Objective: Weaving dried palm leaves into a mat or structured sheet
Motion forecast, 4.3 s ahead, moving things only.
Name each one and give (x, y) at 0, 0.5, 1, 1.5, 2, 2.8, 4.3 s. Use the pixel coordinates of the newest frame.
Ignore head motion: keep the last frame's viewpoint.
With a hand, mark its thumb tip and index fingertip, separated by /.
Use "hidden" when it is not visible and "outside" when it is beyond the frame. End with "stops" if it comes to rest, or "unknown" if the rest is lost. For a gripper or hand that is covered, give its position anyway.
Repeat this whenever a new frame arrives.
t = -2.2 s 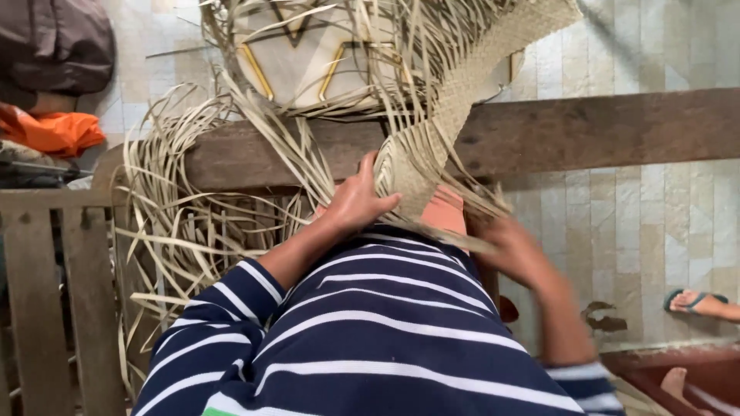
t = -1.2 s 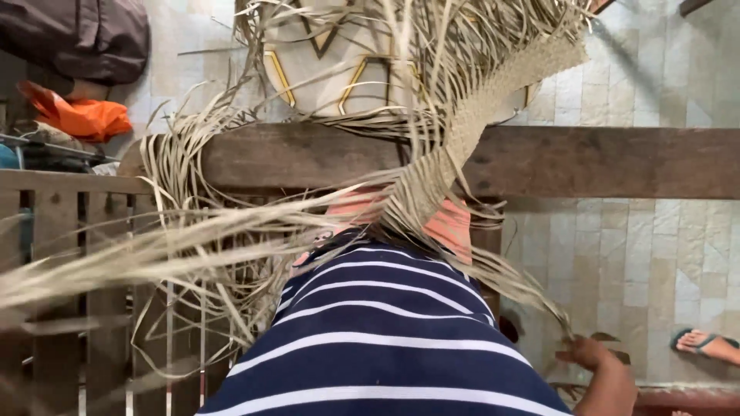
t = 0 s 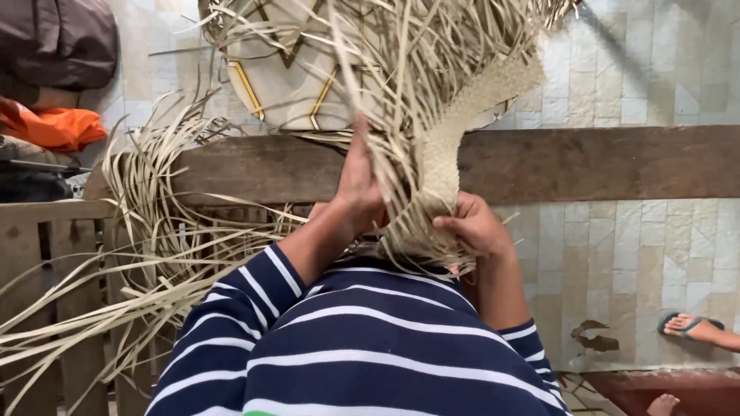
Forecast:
partly woven palm leaf mat with loose strands: (439, 144) (401, 124) (394, 133) (446, 118) (476, 109) (463, 118) (459, 141)
left hand: (363, 112)/(411, 132) (350, 138)/(367, 144) (304, 133)/(307, 125) (194, 37)/(145, 24) (240, 9)/(252, 14) (377, 86)/(366, 89) (433, 163)/(412, 151)
right hand: (433, 223)/(433, 208) (403, 174)/(397, 158) (401, 196)/(399, 164) (446, 173)/(447, 151) (471, 157)/(481, 139) (462, 149)/(467, 142) (435, 177)/(473, 156)

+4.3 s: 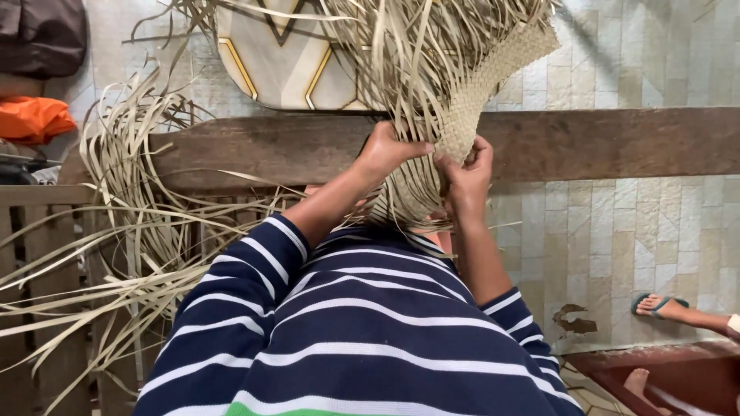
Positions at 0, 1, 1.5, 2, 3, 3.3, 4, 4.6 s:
partly woven palm leaf mat with loose strands: (458, 121) (457, 105) (455, 106) (452, 105) (454, 106) (450, 107) (447, 109) (458, 113)
left hand: (433, 144)/(410, 133) (423, 170)/(433, 146) (362, 118)/(374, 86) (33, 131)/(25, 150) (241, 29)/outside (320, 59)/(320, 36) (201, 62)/(199, 53) (413, 148)/(412, 149)
right hand: (434, 158)/(471, 137) (435, 140)/(441, 136) (423, 144)/(429, 147) (419, 140)/(427, 146) (421, 142)/(422, 146) (424, 148)/(422, 143) (420, 148)/(420, 145) (463, 130)/(472, 117)

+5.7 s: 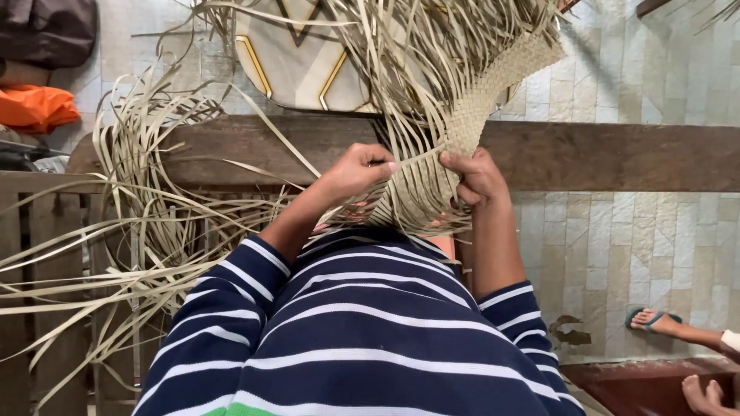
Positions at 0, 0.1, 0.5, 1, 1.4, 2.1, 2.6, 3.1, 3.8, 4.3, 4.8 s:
left hand: (395, 167)/(398, 162) (394, 167)/(398, 161) (398, 179)/(399, 170) (389, 170)/(393, 166) (391, 174)/(396, 162) (399, 170)/(400, 161) (398, 172)/(400, 167) (407, 177)/(404, 171) (408, 172)/(408, 166) (395, 171)/(403, 155) (412, 172)/(409, 172)
right hand: (446, 156)/(449, 159) (450, 157)/(453, 159) (462, 156)/(458, 157) (457, 149)/(459, 146) (447, 156)/(452, 146) (453, 156)/(456, 148) (476, 133)/(473, 139) (402, 158)/(405, 158) (403, 198)/(410, 195) (411, 187)/(418, 186) (415, 179)/(417, 185)

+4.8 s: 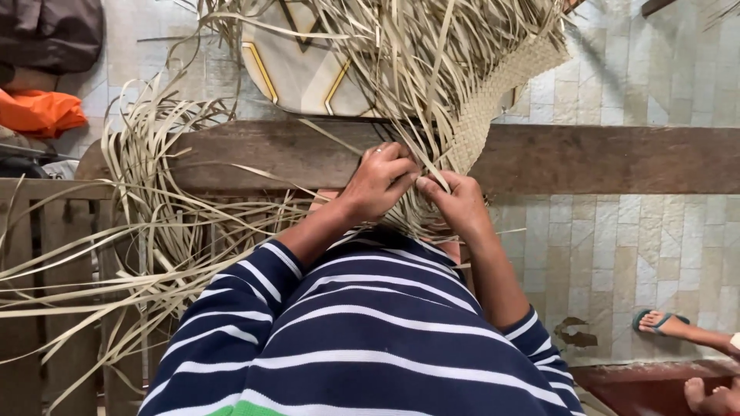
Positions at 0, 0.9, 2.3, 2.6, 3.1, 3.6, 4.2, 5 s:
partly woven palm leaf mat with loose strands: (471, 127) (459, 118) (471, 122) (470, 124) (475, 120) (476, 124) (469, 118) (466, 119)
left hand: (417, 177)/(413, 177) (410, 169)/(407, 170) (414, 165)/(415, 161) (414, 163)/(416, 158) (422, 169)/(421, 170) (423, 175)/(419, 176) (426, 176)/(424, 169) (414, 160)/(413, 161)
right hand: (419, 183)/(422, 190) (439, 135)/(439, 120) (472, 157)/(487, 145) (469, 153)/(476, 157) (488, 161)/(495, 165) (426, 190)/(439, 186) (428, 152)/(424, 152) (423, 191)/(426, 190)

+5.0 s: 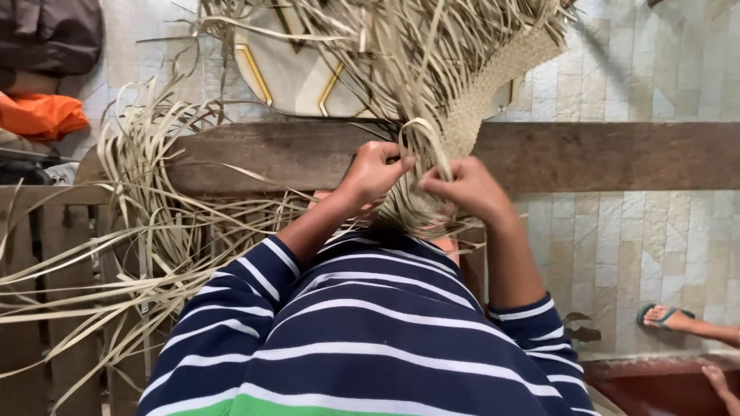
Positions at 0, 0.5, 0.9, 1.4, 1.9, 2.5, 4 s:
left hand: (409, 161)/(409, 162) (420, 163)/(418, 161) (415, 157)/(419, 154) (427, 171)/(429, 161) (420, 154)/(418, 150) (420, 159)/(422, 153) (424, 148)/(421, 151)
right hand: (418, 193)/(421, 191) (416, 183)/(429, 179) (428, 183)/(429, 181) (434, 135)/(442, 127) (427, 182)/(430, 179) (416, 177)/(436, 175) (431, 163)/(439, 164)

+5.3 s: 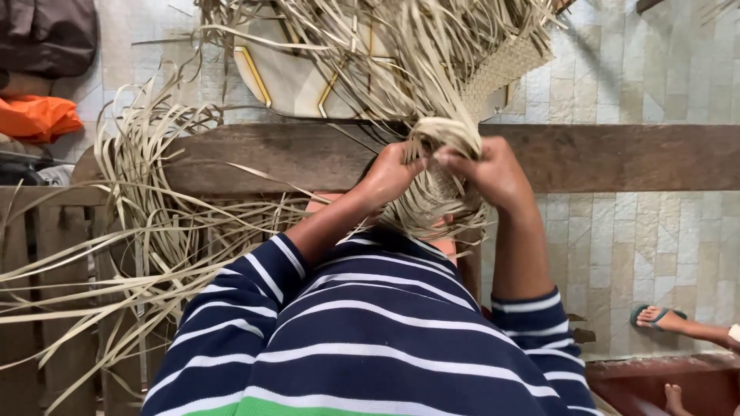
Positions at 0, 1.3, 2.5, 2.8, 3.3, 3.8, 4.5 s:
left hand: (426, 160)/(435, 153) (425, 160)/(418, 169) (432, 153)/(436, 150) (441, 153)/(440, 151) (443, 159)/(436, 163) (435, 159)/(425, 168) (435, 148)/(421, 156)
right hand: (439, 164)/(442, 165) (426, 159)/(427, 148) (460, 163)/(468, 151) (439, 180)/(446, 170) (431, 140)/(435, 150) (430, 150)/(437, 147) (477, 157)/(508, 128)

